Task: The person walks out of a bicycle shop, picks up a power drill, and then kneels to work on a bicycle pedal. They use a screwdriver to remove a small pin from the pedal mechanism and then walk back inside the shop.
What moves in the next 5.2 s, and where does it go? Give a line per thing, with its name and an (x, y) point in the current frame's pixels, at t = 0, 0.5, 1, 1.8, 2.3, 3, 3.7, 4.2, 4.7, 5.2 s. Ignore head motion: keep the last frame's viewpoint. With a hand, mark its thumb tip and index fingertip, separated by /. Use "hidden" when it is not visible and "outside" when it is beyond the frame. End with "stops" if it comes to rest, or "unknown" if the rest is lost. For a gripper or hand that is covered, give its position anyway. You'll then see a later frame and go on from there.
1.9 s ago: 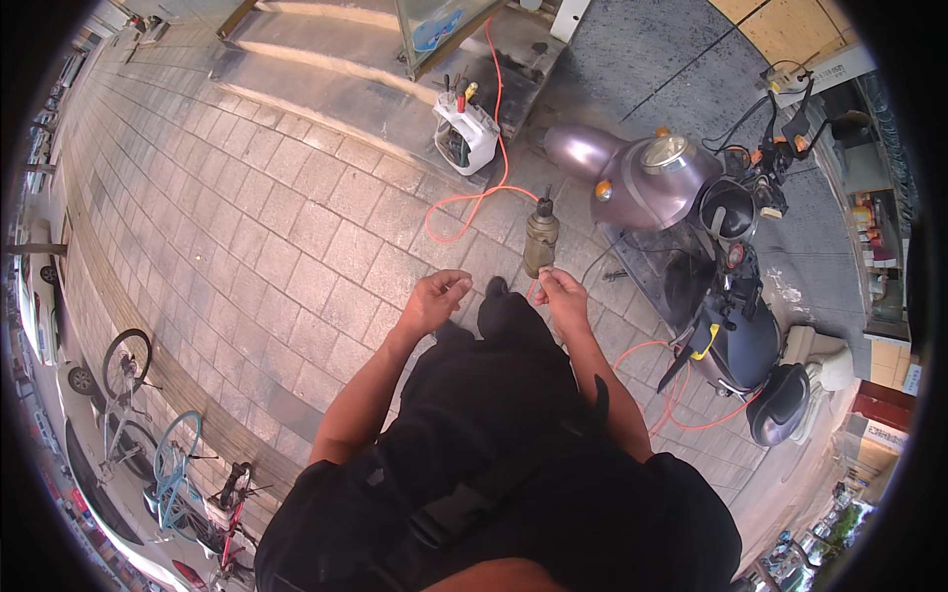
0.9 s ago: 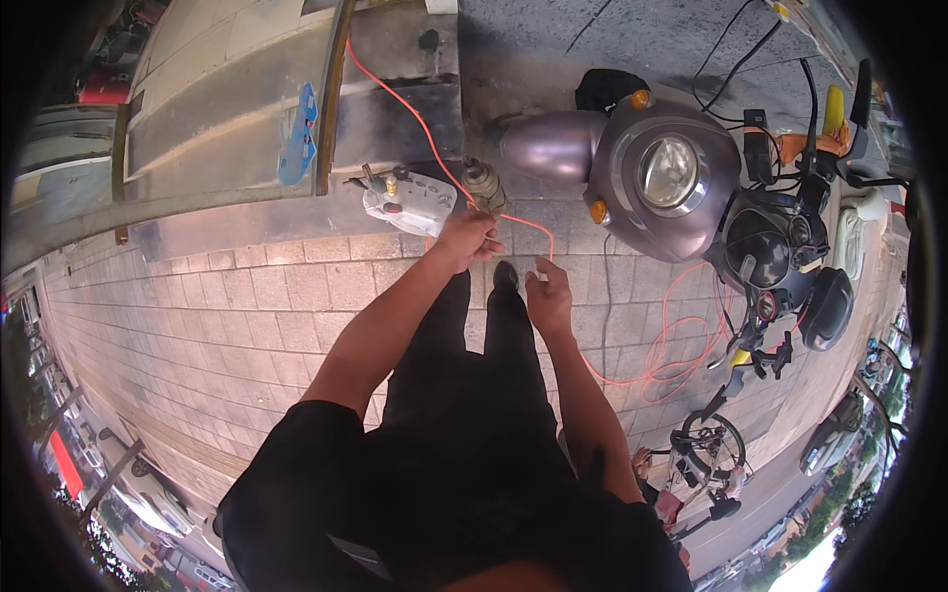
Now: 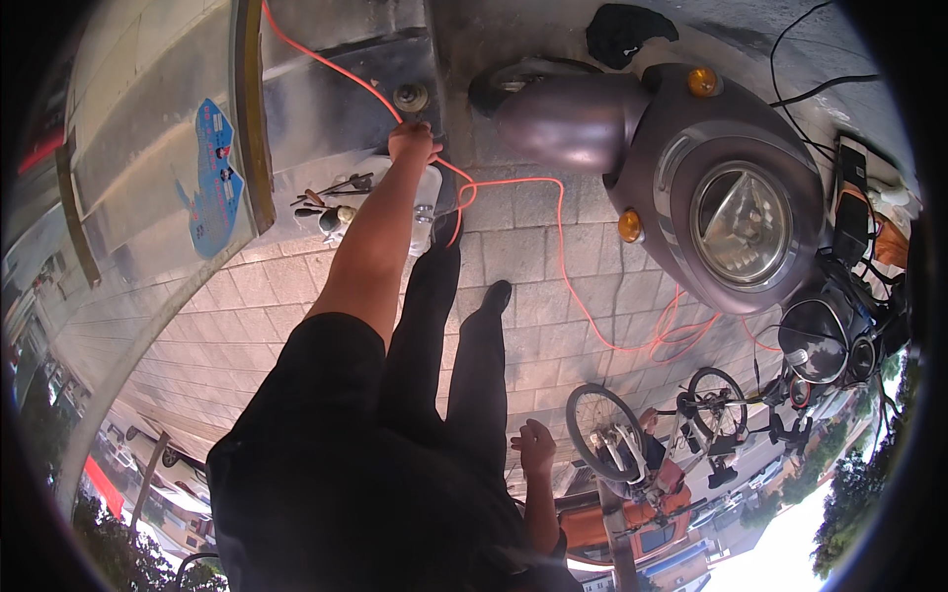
white plastic jug tool caddy: (388, 207) (388, 207) (388, 207) (410, 197) (389, 212) (349, 251) (435, 392) (527, 429) (549, 461) (561, 473)
left hand: (428, 124)/(429, 128) (436, 162)/(436, 156) (399, 278)/(404, 279) (405, 241)/(382, 229) (389, 253)/(371, 243) (364, 342)/(360, 315) (434, 486)/(448, 476) (513, 492)/(519, 489) (546, 507)/(550, 504) (549, 511)/(554, 506)
right hand: (526, 429)/(528, 422) (541, 430)/(543, 421) (542, 445)/(544, 434) (530, 459)/(533, 447) (529, 461)/(529, 452) (526, 486)/(519, 476) (445, 506)/(442, 499) (459, 516)/(457, 511) (457, 528)/(454, 523) (498, 533)/(497, 529)

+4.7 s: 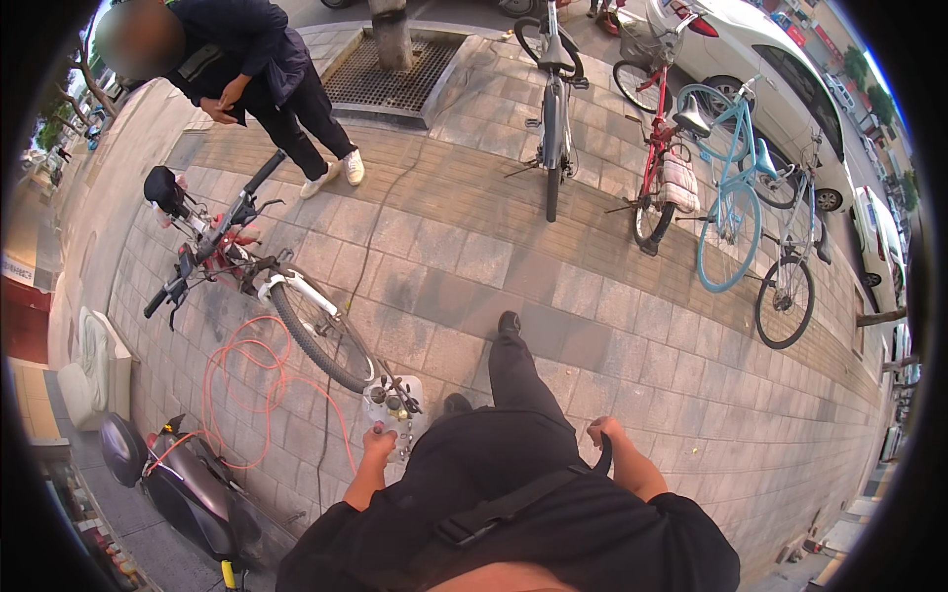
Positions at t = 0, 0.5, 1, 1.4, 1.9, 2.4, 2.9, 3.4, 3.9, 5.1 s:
white plastic jug tool caddy: (393, 404) (395, 281) (373, 192) (367, 138) (355, 93) (315, 106) (249, 119) (235, 150) (238, 167) (237, 180)
black bicycle pedal with crank: (287, 238) (287, 238) (287, 238) (287, 238) (287, 238) (287, 238) (287, 238) (287, 238) (287, 238) (253, 206)
left hand: (394, 435)/(387, 429) (408, 309)/(397, 315) (393, 198)/(387, 212) (376, 153)/(370, 165) (369, 94)/(366, 108) (325, 106)/(329, 116) (262, 118)/(265, 126) (250, 145)/(250, 149) (248, 161)/(245, 163) (247, 214)/(244, 216)
right hand: (592, 432)/(591, 433) (575, 184)/(574, 187) (522, 112)/(523, 119) (450, 52)/(453, 57) (393, 22)/(396, 27) (322, 30)/(333, 23) (276, 41)/(279, 33) (251, 90)/(254, 85) (275, 158)/(277, 159) (248, 197)/(250, 202)

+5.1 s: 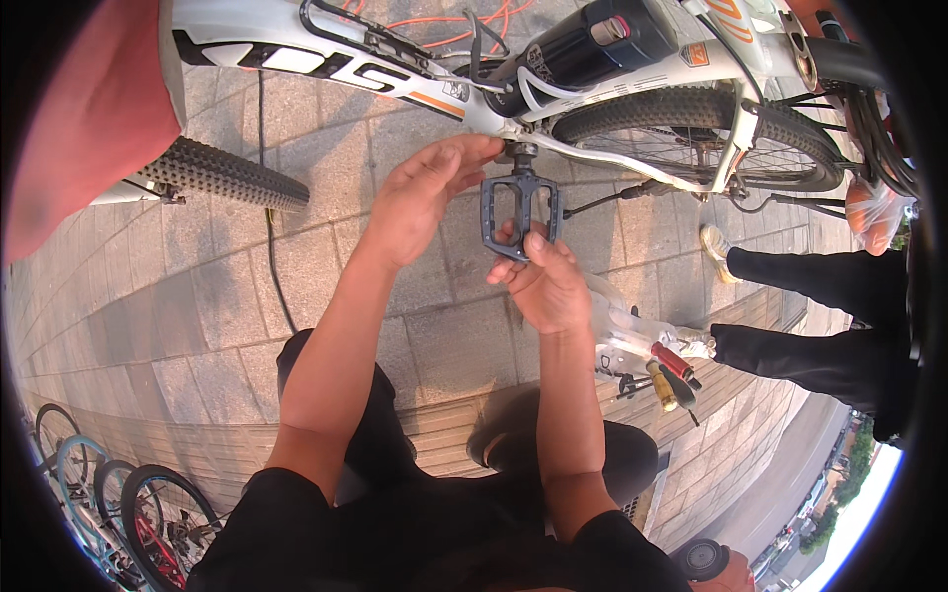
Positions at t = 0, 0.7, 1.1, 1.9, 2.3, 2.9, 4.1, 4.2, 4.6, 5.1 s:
black bicycle pedal with crank: (520, 215) (555, 215) (554, 214) (553, 210) (552, 212) (554, 214) (553, 212) (554, 213) stops
left hand: (451, 148)/(487, 142) (513, 164)/(533, 144) (519, 170)/(537, 140) (512, 128)/(536, 128) (508, 133)/(532, 132) (517, 146)/(537, 140) (518, 151)/(532, 160) (519, 152)/(532, 160) (515, 150)/(532, 162) (526, 161)/(542, 174)
right hand: (536, 237)/(517, 224) (560, 235)/(553, 224) (558, 235)/(552, 222) (560, 235)/(549, 233) (565, 234)/(547, 241) (566, 239)/(551, 242) (581, 239)/(547, 237) (581, 239)/(547, 238) (585, 242)/(573, 228) (586, 260)/(586, 238)

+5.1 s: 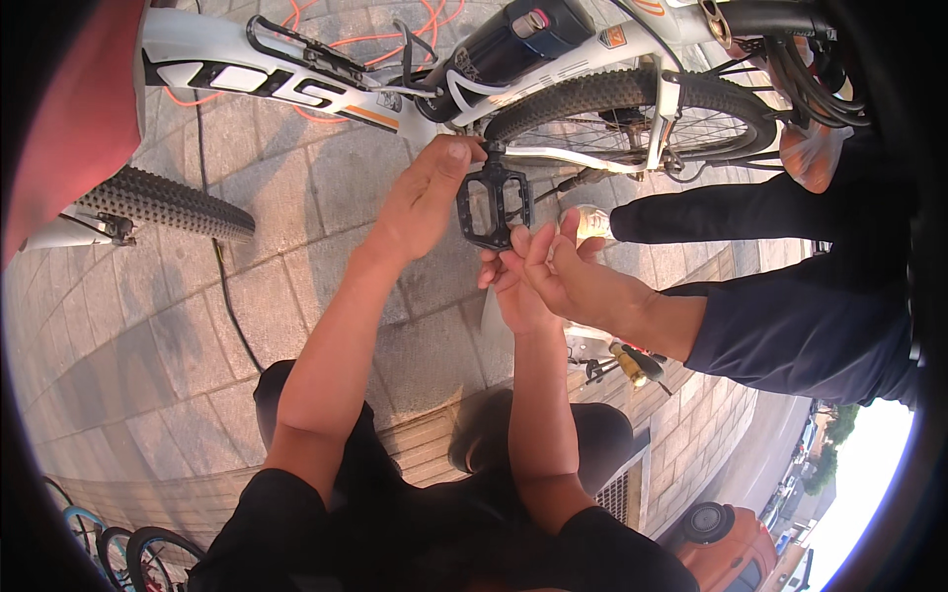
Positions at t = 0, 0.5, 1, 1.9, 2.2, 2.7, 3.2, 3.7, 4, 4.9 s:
left hand: (457, 143)/(475, 158) (449, 134)/(468, 145) (477, 195)/(471, 212) (481, 203)/(471, 216) (489, 203)/(479, 216) (503, 208)/(491, 218) (505, 208)/(472, 200) (507, 214)/(501, 219) (503, 210)/(501, 206) (467, 179)/(457, 162)
right hand: (533, 239)/(529, 219) (523, 234)/(499, 236) (512, 246)/(490, 238) (513, 241)/(487, 235) (505, 248)/(490, 240) (512, 249)/(488, 245) (500, 254)/(478, 234) (513, 237)/(484, 232) (627, 288)/(619, 274) (647, 356)/(649, 368)

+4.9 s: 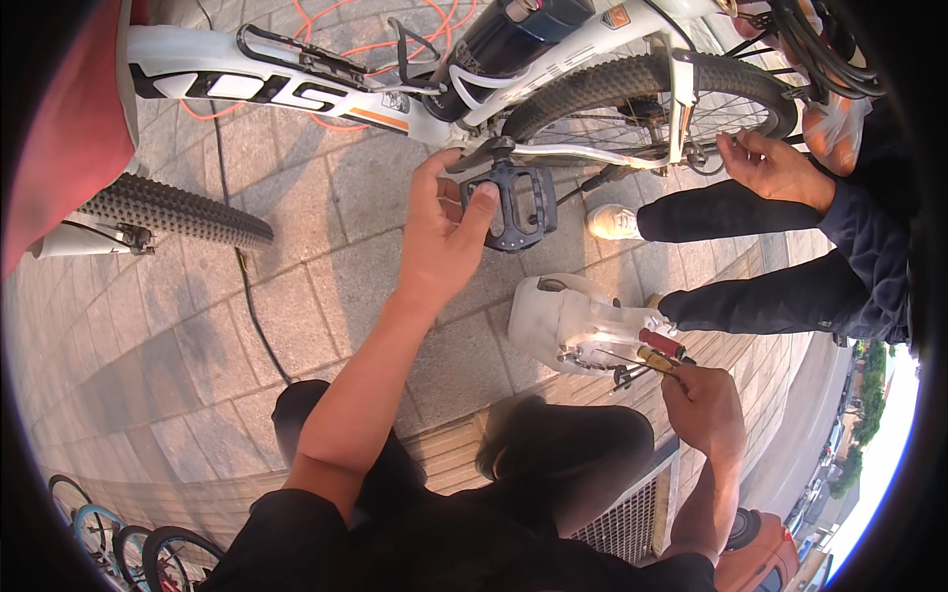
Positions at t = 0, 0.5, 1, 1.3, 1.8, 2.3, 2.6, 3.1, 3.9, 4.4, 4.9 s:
black bicycle pedal with crank: (508, 206) (507, 216) (513, 242) (512, 245) (510, 241) (503, 243) (505, 240) (504, 237) (506, 243) (520, 245) (519, 235)
thin-shaft screwdriver: (662, 373) (611, 305) (582, 321) (579, 325) (570, 322) (558, 326) (567, 307) (579, 238) (555, 320) (546, 286) (598, 288)
left hand: (485, 187)/(474, 169) (487, 190)/(525, 196) (509, 206)/(548, 217) (515, 212)/(540, 226) (510, 214)/(535, 227) (504, 223)/(521, 237) (505, 221)/(521, 231) (506, 225)/(529, 227) (511, 222)/(531, 234) (530, 213)/(535, 233) (517, 205)/(539, 209)
right hand: (675, 376)/(677, 388) (619, 325)/(585, 333) (601, 348)/(595, 322) (595, 344)/(588, 321) (593, 356)/(578, 325) (578, 356)/(557, 330) (590, 322)/(574, 304) (586, 244)/(578, 235) (591, 355)/(565, 325) (580, 282)/(570, 271) (620, 299)/(609, 278)

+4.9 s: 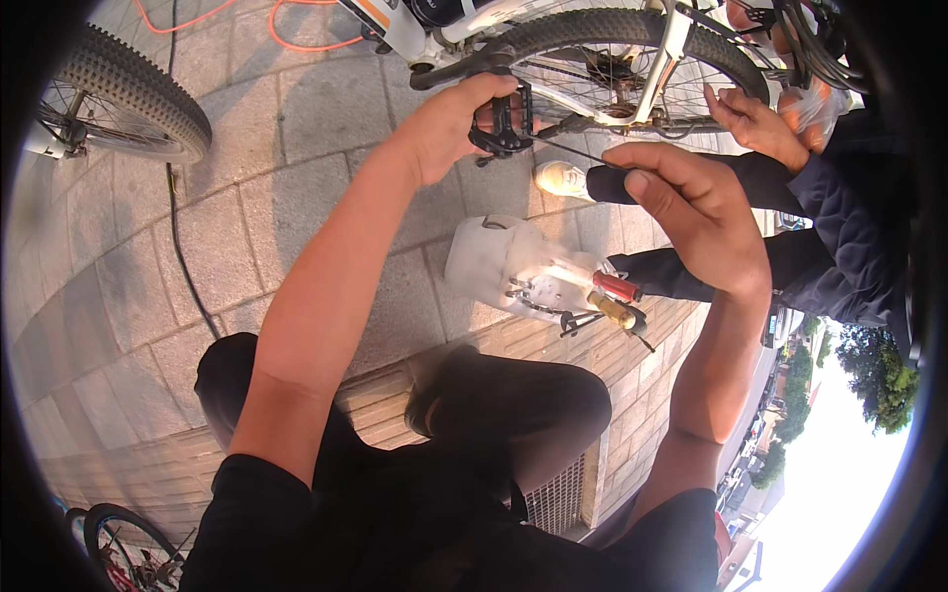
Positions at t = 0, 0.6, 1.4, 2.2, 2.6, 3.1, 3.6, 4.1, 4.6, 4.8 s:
black bicycle pedal with crank: (502, 118) (510, 115) (517, 116) (510, 106) (518, 106) (526, 119) (527, 108) (513, 101) (525, 97) (528, 106)
thin-shaft screwdriver: (603, 161) (509, 189) (528, 201) (512, 194) (406, 260) (410, 287) (424, 284) (422, 250) (478, 189) (495, 189)
left hand: (509, 79)/(525, 98) (496, 81)/(516, 110) (509, 88)/(501, 117) (508, 86)/(495, 108) (498, 80)/(501, 103) (502, 84)/(507, 106) (501, 78)/(505, 102) (475, 79)/(508, 91) (494, 70)/(510, 92) (547, 66)/(523, 82)
right hand: (631, 171)/(614, 154) (522, 166)/(497, 161) (535, 155)/(494, 156) (507, 160)/(480, 155) (400, 263)/(395, 273) (403, 286)/(409, 296) (420, 287)/(424, 293) (418, 250)/(413, 262) (480, 198)/(446, 211) (499, 196)/(459, 208)

